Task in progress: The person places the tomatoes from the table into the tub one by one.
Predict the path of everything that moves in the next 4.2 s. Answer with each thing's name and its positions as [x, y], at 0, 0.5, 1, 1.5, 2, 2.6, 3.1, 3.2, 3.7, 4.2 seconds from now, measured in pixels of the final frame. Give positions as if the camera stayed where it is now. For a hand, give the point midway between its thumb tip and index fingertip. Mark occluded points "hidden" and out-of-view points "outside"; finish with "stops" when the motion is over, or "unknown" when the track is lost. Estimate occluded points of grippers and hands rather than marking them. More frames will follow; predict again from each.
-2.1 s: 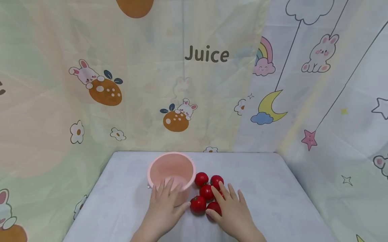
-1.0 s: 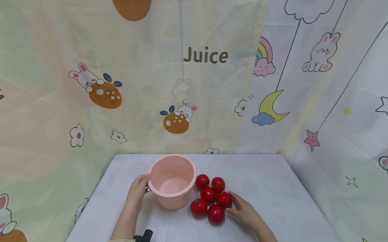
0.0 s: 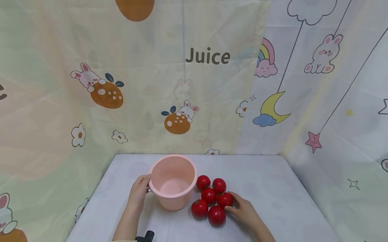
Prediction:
red tomato: [225, 200] [229, 183] [217, 159] [192, 152] [168, 159] [158, 172] [157, 175] [157, 181] [165, 178] [165, 178]
right hand: [227, 201] [231, 184] [220, 160] [195, 152] [172, 159] [163, 173] [161, 177] [161, 177] [163, 169] [195, 155]

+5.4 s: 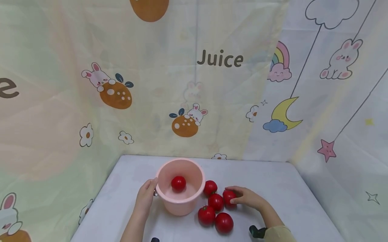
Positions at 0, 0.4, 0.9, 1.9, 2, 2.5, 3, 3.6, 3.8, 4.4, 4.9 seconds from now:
red tomato: [230, 198] [230, 197] [231, 197] [223, 156] [220, 154] [201, 153] [178, 163] [171, 182] [170, 185] [170, 193] [170, 193]
right hand: [228, 195] [229, 196] [230, 195] [223, 154] [220, 152] [200, 151] [176, 162] [167, 181] [167, 182] [168, 175] [210, 157]

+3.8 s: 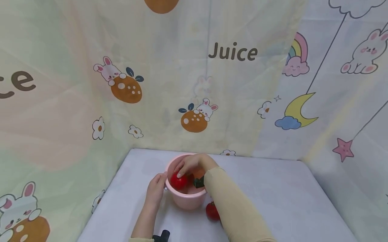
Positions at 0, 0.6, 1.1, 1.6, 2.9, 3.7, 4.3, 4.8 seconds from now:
red tomato: [219, 184] [219, 184] [219, 184] [219, 184] [219, 182] [223, 174] [220, 151] [202, 152]
right hand: [176, 177] [177, 170] [220, 154] [224, 173] [218, 183] [223, 173] [219, 151] [202, 151]

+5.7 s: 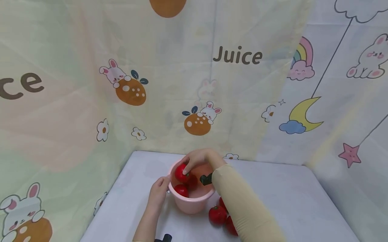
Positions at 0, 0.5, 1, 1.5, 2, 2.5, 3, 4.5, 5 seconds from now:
red tomato: [183, 173] [194, 196] stops
right hand: [182, 174] [180, 176] [181, 174] [181, 172] [206, 154] [227, 171] [229, 190] [229, 200] [229, 200]

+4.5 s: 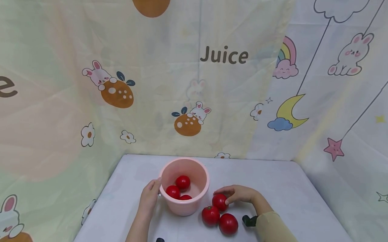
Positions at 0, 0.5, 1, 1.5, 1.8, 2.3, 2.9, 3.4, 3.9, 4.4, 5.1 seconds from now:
red tomato: [220, 202] [221, 202] [221, 196] [223, 189] [223, 182] [222, 170] [214, 160] [197, 160] [187, 162] [179, 174] [175, 180]
right hand: [221, 200] [221, 199] [222, 193] [224, 186] [224, 179] [224, 167] [215, 157] [197, 157] [187, 160] [177, 170] [172, 179]

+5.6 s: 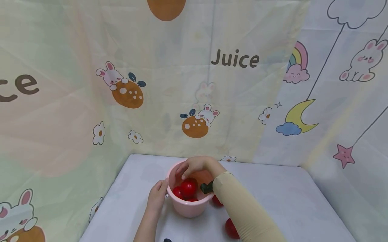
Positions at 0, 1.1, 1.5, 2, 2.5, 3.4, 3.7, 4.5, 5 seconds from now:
red tomato: [216, 201] [216, 201] [216, 201] [216, 201] [221, 197] [221, 196] [223, 192] [226, 176] [226, 164]
right hand: [180, 179] [207, 156] [222, 160] [219, 187] [219, 193] [220, 194] [222, 190] [227, 174] [226, 162]

